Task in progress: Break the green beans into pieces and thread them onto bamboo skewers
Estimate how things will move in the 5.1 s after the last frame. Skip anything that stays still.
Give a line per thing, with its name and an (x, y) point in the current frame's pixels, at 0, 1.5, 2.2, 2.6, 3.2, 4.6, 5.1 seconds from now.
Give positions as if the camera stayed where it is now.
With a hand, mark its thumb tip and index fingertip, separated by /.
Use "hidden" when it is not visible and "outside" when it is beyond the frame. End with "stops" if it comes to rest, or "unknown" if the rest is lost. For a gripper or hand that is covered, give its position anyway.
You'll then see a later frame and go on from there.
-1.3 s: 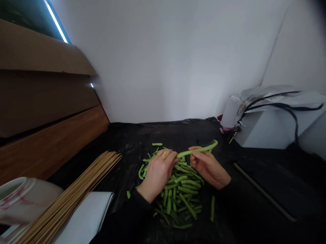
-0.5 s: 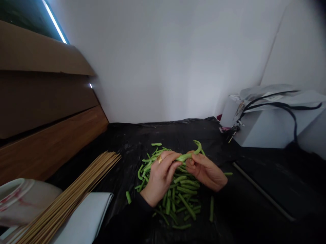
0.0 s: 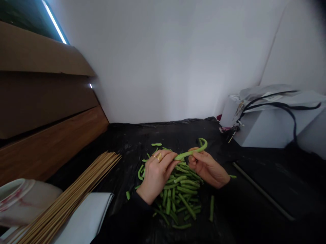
long green bean: (203, 147) (201, 146) (205, 146) (200, 147) (184, 132) (125, 158) (128, 151)
left hand: (177, 161)/(178, 156) (177, 155)/(177, 155) (175, 160)/(175, 159) (181, 165)/(183, 164) (175, 154)/(176, 154) (179, 162)/(176, 155) (177, 159)/(172, 152)
right hand: (194, 153)/(191, 151) (194, 149)/(195, 154) (196, 147)/(196, 148) (184, 169)/(183, 169) (185, 163)/(182, 160) (186, 164)/(183, 168) (201, 163)/(199, 167)

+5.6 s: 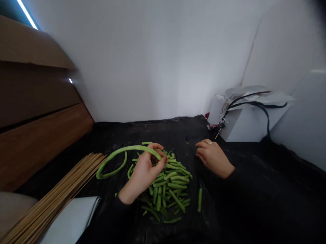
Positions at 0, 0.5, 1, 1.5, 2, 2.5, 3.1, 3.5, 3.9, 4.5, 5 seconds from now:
long green bean: (115, 152) (113, 153) (111, 153) (110, 155) (109, 156) (111, 152) (190, 117) (200, 127) (193, 128) (193, 131) (196, 133)
short green bean piece: (200, 200) (199, 204) (169, 160) hidden hidden hidden hidden hidden hidden hidden hidden
left hand: (166, 157)/(163, 149) (166, 157)/(163, 148) (163, 156)/(161, 146) (163, 157)/(161, 146) (163, 157)/(162, 147) (163, 160)/(165, 151) (153, 144)/(161, 154) (159, 152)/(161, 147) (160, 155)/(161, 153) (157, 150)/(160, 147) (153, 145)/(153, 142)
right hand: (198, 152)/(196, 154) (207, 195)/(204, 201) (177, 157)/(176, 158) (189, 149)/(188, 151) (189, 143)/(189, 144) (170, 142)/(166, 142) (178, 138)/(174, 138) (173, 144)/(170, 144) (169, 148)/(168, 147) (174, 145)/(173, 145) (178, 142)/(177, 142)

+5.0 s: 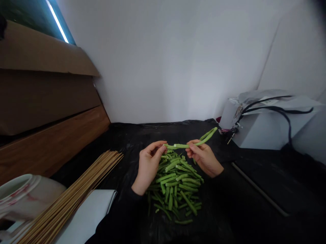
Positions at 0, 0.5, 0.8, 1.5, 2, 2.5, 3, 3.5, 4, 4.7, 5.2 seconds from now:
long green bean: (209, 136) (211, 136) (209, 136) (206, 134) (204, 136) (215, 137) (215, 141) (208, 143) (202, 145) (202, 145) (205, 141)
left hand: (166, 146)/(166, 143) (169, 153)/(172, 149) (171, 151)/(172, 148) (178, 167)/(182, 171) (172, 154)/(173, 157) (185, 171)/(180, 184) (173, 155)/(175, 154) (172, 157)/(176, 153) (172, 159)/(173, 158) (174, 156)/(173, 157) (172, 158)/(170, 158)
right hand: (190, 144)/(188, 144) (192, 142)/(191, 143) (188, 146)/(187, 146) (187, 155)/(185, 154) (184, 160)/(182, 159) (189, 147)/(188, 145) (184, 154)/(184, 152) (185, 147)/(185, 150) (183, 153)/(182, 152) (185, 149)/(183, 148) (181, 152)/(181, 152)

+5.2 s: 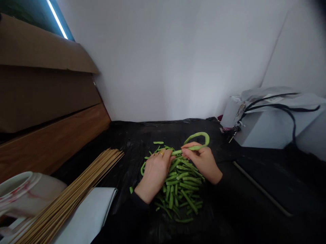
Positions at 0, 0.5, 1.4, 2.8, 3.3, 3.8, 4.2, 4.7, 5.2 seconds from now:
long green bean: (206, 139) (200, 135) (204, 136) (197, 134) (192, 137) (193, 142) (201, 138) (182, 131) (185, 131)
left hand: (173, 157)/(171, 156) (181, 161)/(181, 163) (165, 148)/(168, 144) (183, 171)/(188, 176) (175, 160)/(178, 160) (173, 157)/(176, 155) (178, 161)/(177, 153) (170, 154)/(172, 152) (172, 154)/(173, 153)
right hand: (182, 150)/(182, 150) (189, 143)/(187, 149) (194, 139)/(192, 144) (188, 154)/(184, 155) (185, 158)/(181, 161) (179, 167)/(175, 167) (181, 155)/(177, 153) (186, 148)/(185, 149) (204, 147)/(203, 149)

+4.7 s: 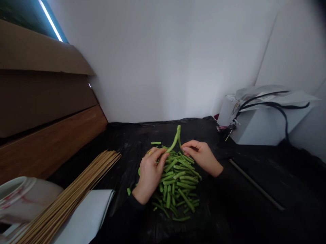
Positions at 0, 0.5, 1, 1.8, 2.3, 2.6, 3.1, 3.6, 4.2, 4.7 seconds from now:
long green bean: (178, 131) (181, 131) (191, 138) (199, 151) (193, 142) (189, 140) (184, 139) (198, 134) (191, 138) (180, 141)
left hand: (167, 154)/(169, 153) (168, 154)/(170, 153) (173, 158)/(176, 157) (173, 160)/(173, 158) (172, 159)/(173, 155) (172, 162)/(174, 158) (172, 161)/(176, 155) (157, 150)/(159, 146) (173, 161)/(176, 152) (175, 163)/(179, 163)
right hand: (183, 148)/(181, 148) (201, 146)/(200, 148) (188, 150)/(181, 146) (175, 158)/(178, 156) (182, 149)/(181, 150) (183, 150)/(181, 151) (183, 151)/(180, 152) (192, 142)/(191, 142) (186, 148)/(181, 144) (181, 153)/(173, 148)

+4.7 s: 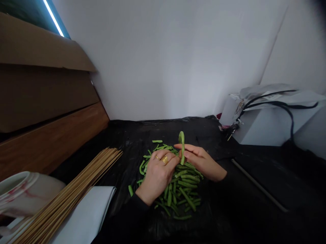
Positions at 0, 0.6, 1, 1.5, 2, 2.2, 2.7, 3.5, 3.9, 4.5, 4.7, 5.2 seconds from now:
long green bean: (182, 140) (176, 148) (185, 139) (187, 139) (191, 141) (196, 140) (196, 142) (201, 153) (200, 155) (202, 149) (197, 147) (192, 146)
left hand: (176, 161)/(181, 162) (168, 154)/(171, 154) (178, 161)/(171, 158) (177, 160)/(173, 160) (181, 160)/(172, 151) (180, 160)/(173, 150) (181, 165)/(179, 153) (175, 162)/(176, 170) (170, 165)/(171, 173) (178, 161)/(179, 158) (178, 162)/(180, 158) (176, 158)/(179, 153)
right hand: (182, 152)/(175, 146) (177, 162)/(172, 159) (180, 157)/(178, 155) (181, 154)/(177, 148) (180, 155)/(177, 159) (185, 149)/(181, 151) (186, 154)/(181, 149) (177, 162)/(177, 161) (174, 166)/(173, 165) (179, 157)/(179, 158) (181, 155)/(180, 159) (184, 153)/(182, 154)

